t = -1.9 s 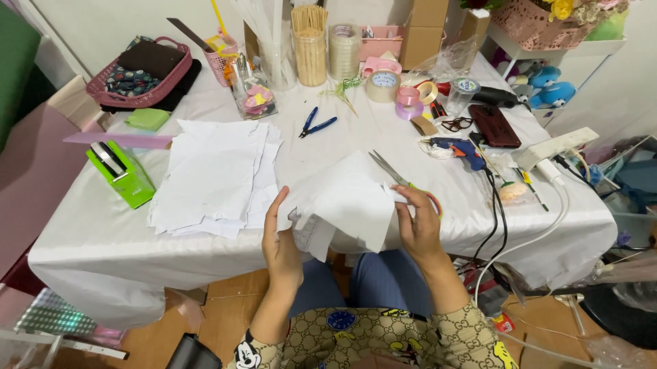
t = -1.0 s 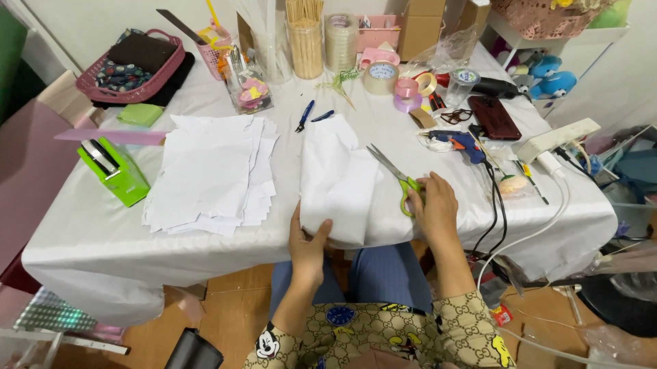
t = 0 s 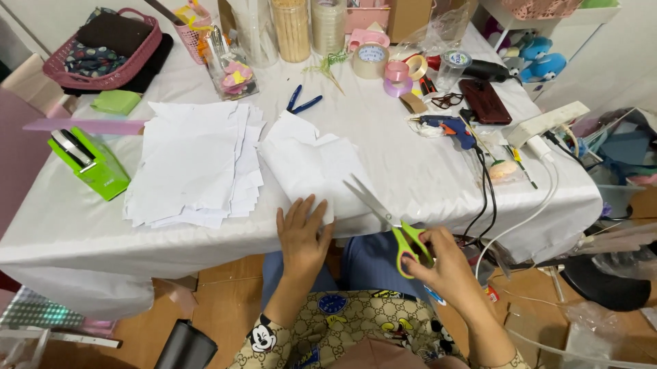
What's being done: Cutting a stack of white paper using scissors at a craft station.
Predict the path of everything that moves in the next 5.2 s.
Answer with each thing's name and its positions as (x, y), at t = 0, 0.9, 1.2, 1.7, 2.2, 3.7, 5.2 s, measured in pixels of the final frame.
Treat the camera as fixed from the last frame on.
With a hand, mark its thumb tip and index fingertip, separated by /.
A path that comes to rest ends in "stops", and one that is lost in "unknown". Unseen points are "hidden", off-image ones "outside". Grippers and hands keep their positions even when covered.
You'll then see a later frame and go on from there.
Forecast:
green-handled scissors: (392, 222) (353, 210) (353, 211) (352, 206) (403, 172) (429, 158) (429, 158)
folded white paper packet: (339, 176) (344, 173) (344, 173) (347, 172) (335, 179) (369, 152) (378, 152)
torn white paper sheet: (298, 166) (293, 169) (293, 169) (294, 170) (271, 178) (287, 192) (318, 259)
left hand: (330, 222)/(325, 204) (331, 218)/(330, 205) (334, 218)/(331, 206) (335, 222)/(333, 208) (313, 234)/(270, 215) (305, 245)/(259, 217) (265, 280)/(241, 313)
right hand: (405, 260)/(417, 252) (363, 249)/(377, 238) (363, 246)/(376, 237) (360, 239)/(374, 231) (407, 195)/(423, 192) (398, 173)/(395, 152) (402, 232)/(403, 225)

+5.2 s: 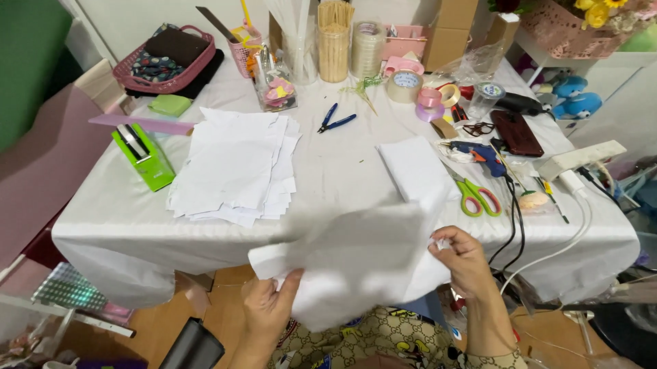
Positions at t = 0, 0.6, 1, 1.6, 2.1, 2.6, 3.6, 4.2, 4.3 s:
green-handled scissors: (460, 182) (460, 182) (460, 182) (460, 182) (460, 182) (460, 182) (459, 181) (457, 225) (448, 237)
folded white paper packet: (413, 171) (413, 171) (413, 171) (413, 171) (413, 171) (422, 161) (358, 202) (356, 208) (356, 209)
torn white paper sheet: (351, 261) (226, 123) (235, 159) (228, 159) (229, 158) (229, 164) stops
left hand: (300, 276)/(274, 303) (205, 198)/(205, 200) (218, 202)/(213, 205) (232, 190)/(177, 197) (271, 197)/(248, 182) (338, 216)/(329, 195) (340, 227)/(309, 210) (339, 233)/(318, 216) (338, 236)/(323, 217)
right hand: (431, 248)/(432, 240) (379, 178)/(376, 166) (372, 183)/(368, 177) (371, 184)/(367, 180) (373, 184)/(370, 179) (431, 187)/(434, 168) (465, 203)/(480, 195) (463, 259)/(470, 253) (461, 275)/(449, 264)

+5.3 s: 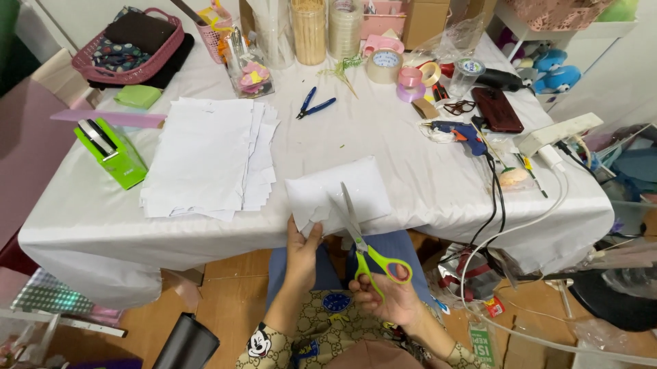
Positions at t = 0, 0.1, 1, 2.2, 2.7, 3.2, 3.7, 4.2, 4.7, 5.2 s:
green-handled scissors: (358, 240) (359, 235) (359, 242) (355, 241) (355, 244) (346, 239) (350, 242) (349, 246) (347, 246) (391, 231)
folded white paper packet: (338, 195) (340, 197) (345, 204) (343, 205) (348, 213) (349, 213) (348, 213) (350, 214) (349, 213) (332, 195)
right hand: (397, 267)/(369, 280) (396, 262)/(368, 274) (397, 267)/(371, 279) (392, 268)/(369, 281) (391, 272)/(369, 284) (374, 265)/(356, 274) (382, 269)/(360, 278) (381, 272)/(362, 282) (377, 274)/(361, 284) (411, 270)/(391, 266)

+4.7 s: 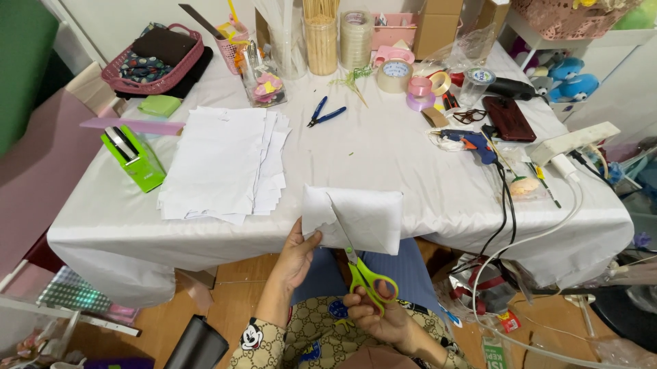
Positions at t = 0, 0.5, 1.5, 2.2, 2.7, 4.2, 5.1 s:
green-handled scissors: (350, 252) (394, 239) (398, 232) (383, 250) (376, 239) (398, 258) (380, 239)
folded white paper packet: (352, 219) (336, 201) (336, 208) (334, 183) (337, 191) (350, 204) (350, 207)
left hand: (320, 235)/(317, 213) (317, 226)/(303, 209) (303, 222)/(309, 210) (314, 228)/(303, 212) (324, 239)/(310, 219) (352, 235)/(328, 185) (355, 241)/(328, 193)
right hand: (379, 281)/(363, 291) (412, 277)/(393, 274) (404, 272)/(409, 264) (390, 293)/(403, 275) (379, 281)/(398, 261) (406, 296)/(423, 278) (386, 272)/(406, 256)

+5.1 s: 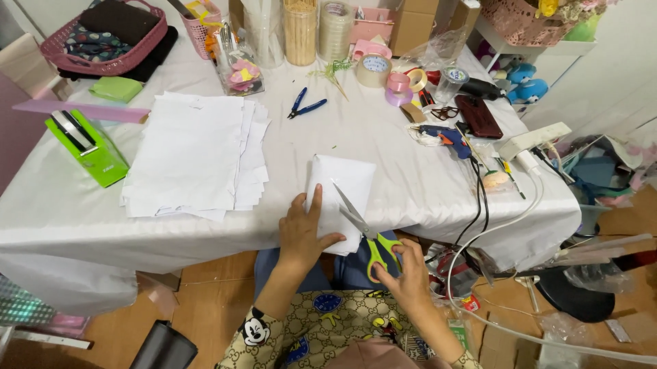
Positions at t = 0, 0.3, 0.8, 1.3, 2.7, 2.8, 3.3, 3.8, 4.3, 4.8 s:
green-handled scissors: (369, 233) (364, 228) (358, 221) (364, 222) (381, 209) (382, 224) (377, 256) (367, 236) (360, 218) (360, 218)
folded white paper packet: (340, 202) (339, 203) (337, 202) (340, 203) (340, 204) (339, 204) (332, 191) (332, 194) (332, 198) (334, 199)
left hand: (345, 235)/(318, 188) (345, 237)/(318, 189) (348, 238)/(314, 185) (349, 236)/(315, 185) (347, 232)/(313, 187) (342, 229)/(312, 188) (340, 223)/(305, 196) (343, 226)/(306, 198) (344, 229)/(309, 195) (344, 229)/(309, 193)
right hand: (376, 265)/(394, 249) (371, 261)/(387, 246) (364, 252)/(380, 239) (373, 254)/(389, 240) (385, 247)/(405, 235) (390, 263)/(404, 248) (387, 291)/(396, 278) (375, 270)/(388, 256) (368, 248)/(383, 234) (369, 253)/(385, 236)

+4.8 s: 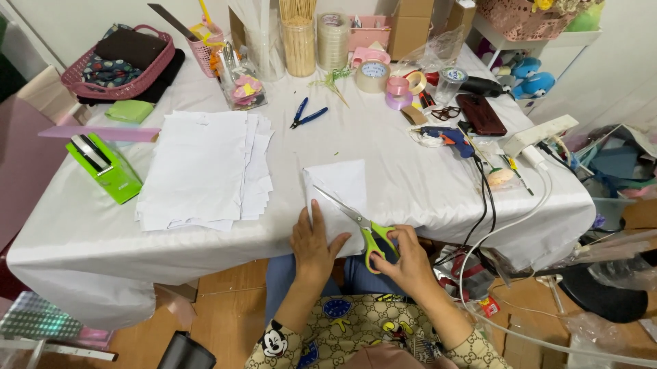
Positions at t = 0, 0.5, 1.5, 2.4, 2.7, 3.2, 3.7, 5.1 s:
green-handled scissors: (363, 222) (369, 230) (365, 224) (362, 219) (357, 216) (393, 235) (384, 226) (375, 220)
folded white paper packet: (337, 205) (337, 206) (337, 206) (339, 207) (342, 208) (340, 204) (351, 212) (350, 213)
left hand: (348, 234)/(312, 200) (348, 232)/(314, 201) (349, 235)/(314, 200) (349, 236)/(316, 200) (350, 237)/(318, 200) (352, 229)/(314, 200) (348, 238)/(325, 195) (349, 238)/(325, 196)
right hand: (374, 257)/(389, 239) (380, 266)/(390, 251) (375, 258)/(388, 245) (372, 254)/(385, 242) (368, 252)/(379, 240) (402, 269)/(412, 260) (397, 262)/(411, 245) (388, 254)/(402, 243)

